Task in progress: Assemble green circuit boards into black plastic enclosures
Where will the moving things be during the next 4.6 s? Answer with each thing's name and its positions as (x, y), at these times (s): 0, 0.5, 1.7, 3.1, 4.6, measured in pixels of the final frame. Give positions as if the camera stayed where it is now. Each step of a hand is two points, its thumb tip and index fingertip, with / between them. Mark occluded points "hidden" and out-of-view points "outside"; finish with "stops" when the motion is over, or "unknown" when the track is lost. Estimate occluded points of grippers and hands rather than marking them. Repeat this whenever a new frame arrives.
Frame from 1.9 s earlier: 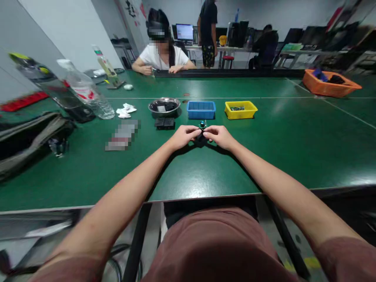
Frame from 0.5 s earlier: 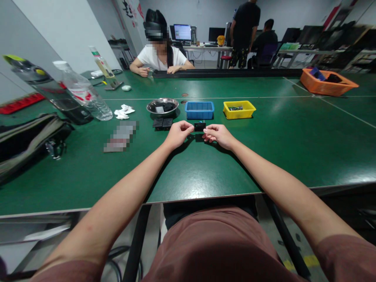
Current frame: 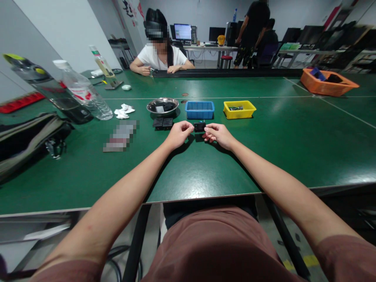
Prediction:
left hand: (196, 128)/(192, 132) (195, 128)/(192, 131) (196, 127)/(194, 129) (201, 140)/(195, 129) (202, 140)/(202, 131)
right hand: (200, 129)/(203, 130) (200, 129)/(204, 131) (203, 136)/(204, 127) (203, 137)/(204, 127) (203, 131)/(203, 129)

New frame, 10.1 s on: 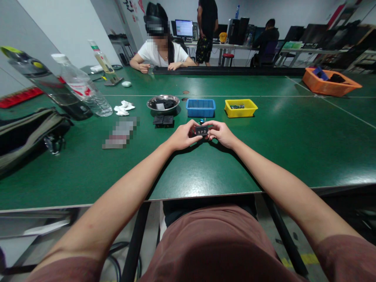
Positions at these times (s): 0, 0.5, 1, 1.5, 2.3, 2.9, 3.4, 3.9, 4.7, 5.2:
right hand: (207, 134)/(202, 126) (208, 134)/(202, 127) (206, 133)/(202, 127) (208, 131)/(203, 127) (205, 131)/(202, 126) (207, 121)/(204, 126) (203, 135)/(200, 125) (204, 136)/(201, 125) (202, 136)/(200, 127) (208, 135)/(201, 125)

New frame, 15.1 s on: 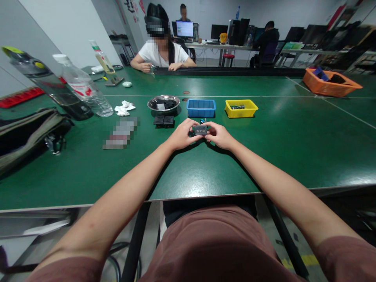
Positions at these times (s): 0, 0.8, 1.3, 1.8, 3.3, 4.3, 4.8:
left hand: (202, 137)/(200, 129) (201, 134)/(199, 130) (202, 138)/(199, 131) (201, 139)/(199, 133) (201, 137)/(196, 136) stops

